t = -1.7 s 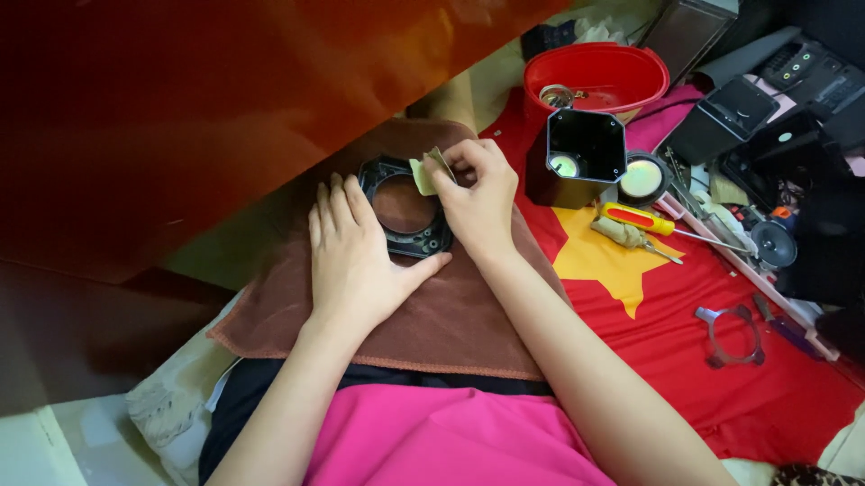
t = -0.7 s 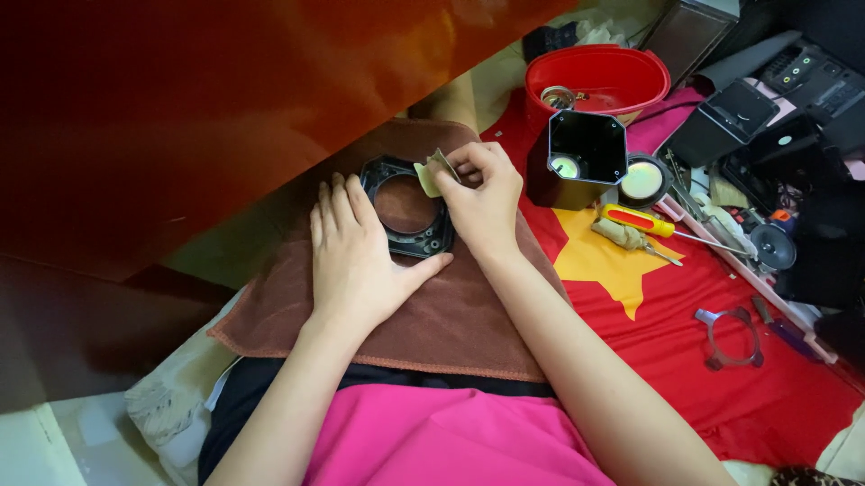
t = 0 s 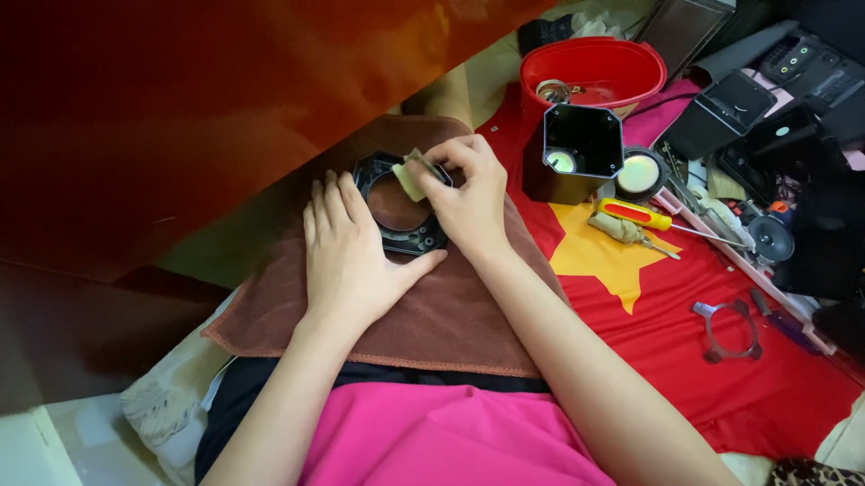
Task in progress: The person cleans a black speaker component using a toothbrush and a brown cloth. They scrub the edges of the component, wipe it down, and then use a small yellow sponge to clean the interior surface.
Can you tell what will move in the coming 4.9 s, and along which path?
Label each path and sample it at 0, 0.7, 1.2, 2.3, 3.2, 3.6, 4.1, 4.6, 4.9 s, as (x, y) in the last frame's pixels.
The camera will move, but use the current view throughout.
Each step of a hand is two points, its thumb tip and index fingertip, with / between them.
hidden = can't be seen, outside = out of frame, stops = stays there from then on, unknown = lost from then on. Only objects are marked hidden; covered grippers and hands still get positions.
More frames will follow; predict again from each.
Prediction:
black plastic speaker frame: (400, 203) (399, 204) (400, 205) (416, 215) (413, 212) stops
small folded yellow scrubbing pad: (414, 174) (418, 177) (425, 174) (423, 170) (417, 157) (419, 158) (409, 166) (419, 164) (417, 167)
left hand: (441, 253)/(342, 175) (440, 252)/(343, 176) (440, 256)/(343, 176) (443, 277)/(372, 175) (443, 271)/(366, 175) stops

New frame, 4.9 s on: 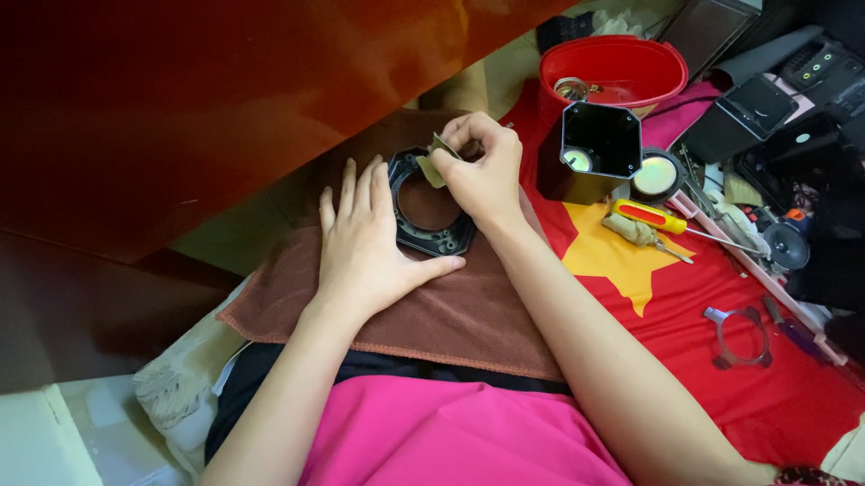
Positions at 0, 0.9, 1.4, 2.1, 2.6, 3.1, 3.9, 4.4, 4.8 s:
small folded yellow scrubbing pad: (435, 161) (434, 153) (419, 156) (441, 166) (443, 162) (447, 154) (455, 147) (452, 165) (443, 159)
right hand: (442, 157)/(457, 159) (447, 151)/(451, 150) (433, 160)/(434, 152) (447, 160)/(458, 163) (447, 158)/(461, 160) (451, 151)/(457, 151) (454, 149)/(463, 148) (459, 152)/(465, 159) (452, 153)/(456, 156)

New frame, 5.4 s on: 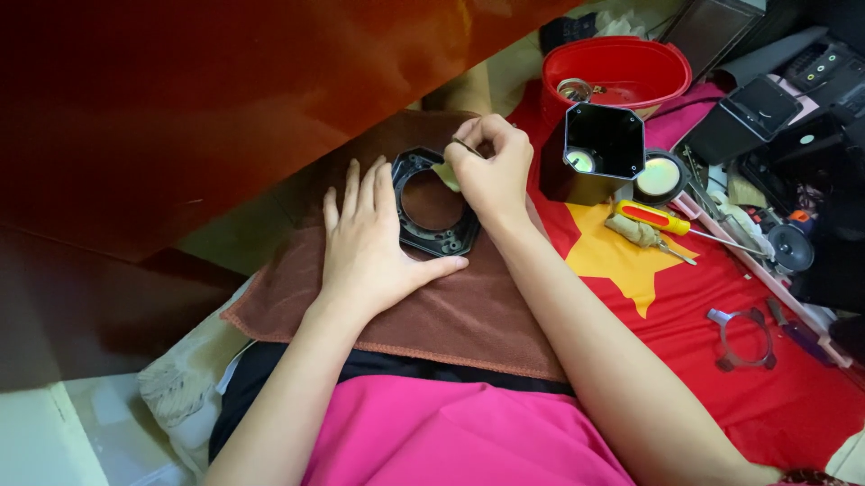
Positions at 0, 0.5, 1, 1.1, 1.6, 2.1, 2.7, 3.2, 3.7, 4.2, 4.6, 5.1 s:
small folded yellow scrubbing pad: (450, 166) (444, 159) (441, 160) (437, 163) (436, 162) (429, 170) (433, 164) (432, 168) (437, 170) (439, 170) (438, 170) (404, 197)
right hand: (460, 154)/(466, 158) (454, 150)/(458, 151) (449, 151)/(455, 154) (446, 152)/(456, 159) (437, 147)/(459, 159) (426, 152)/(454, 163) (435, 149)/(458, 161) (435, 154)/(458, 167) (449, 157)/(464, 169) (451, 160)/(468, 170) (449, 158)/(464, 168) (396, 194)/(415, 195)

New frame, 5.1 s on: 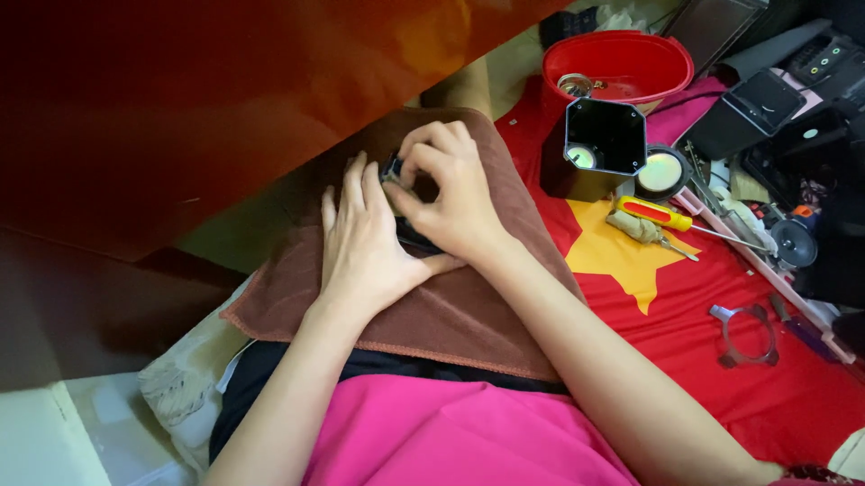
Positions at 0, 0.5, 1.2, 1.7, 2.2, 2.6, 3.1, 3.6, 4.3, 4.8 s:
black plastic speaker frame: (424, 203) (425, 199) (426, 200) (429, 199) (427, 201) (426, 198) (425, 199) (425, 199) (427, 199) (447, 181)
small folded yellow scrubbing pad: (401, 193) (403, 176) (415, 170) (404, 178) (416, 168) (417, 167) (412, 171) (421, 167) (425, 165) (469, 146)
left hand: (461, 264)/(373, 166) (457, 255)/(376, 169) (456, 259)/(376, 168) (458, 257)/(376, 171) (459, 258)/(377, 171) (459, 258)/(375, 170) (458, 258)/(376, 172) (458, 258)/(374, 170) (459, 259)/(374, 170) (477, 261)/(425, 175)
right hand: (393, 190)/(412, 191) (400, 170)/(421, 168) (420, 160)/(435, 164) (398, 179)/(432, 179) (411, 163)/(442, 176) (421, 158)/(425, 155) (410, 166)/(432, 174) (425, 159)/(422, 147) (429, 159)/(425, 146) (478, 137)/(495, 166)

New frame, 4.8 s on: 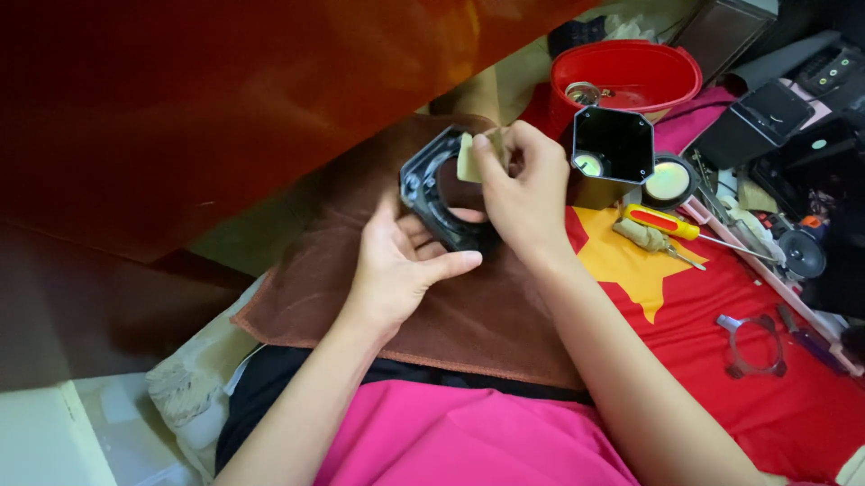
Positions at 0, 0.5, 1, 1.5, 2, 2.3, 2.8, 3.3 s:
black plastic speaker frame: (456, 189) (470, 230) (453, 238) stops
small folded yellow scrubbing pad: (477, 155) (429, 172) (430, 194) (436, 198) (430, 203) (441, 192) (428, 204) (436, 200)
left hand: (484, 268)/(434, 183) (442, 213)/(456, 213) (400, 192)/(441, 207) (392, 194)/(435, 217) (390, 192)/(435, 213) (391, 185)/(436, 212) (390, 186)/(441, 214) (395, 191)/(437, 212)
right hand: (485, 146)/(502, 174) (426, 157)/(462, 177) (428, 178)/(457, 204) (437, 186)/(464, 207) (430, 190)/(455, 213) (436, 185)/(458, 207) (420, 200)/(451, 216) (432, 187)/(455, 208)

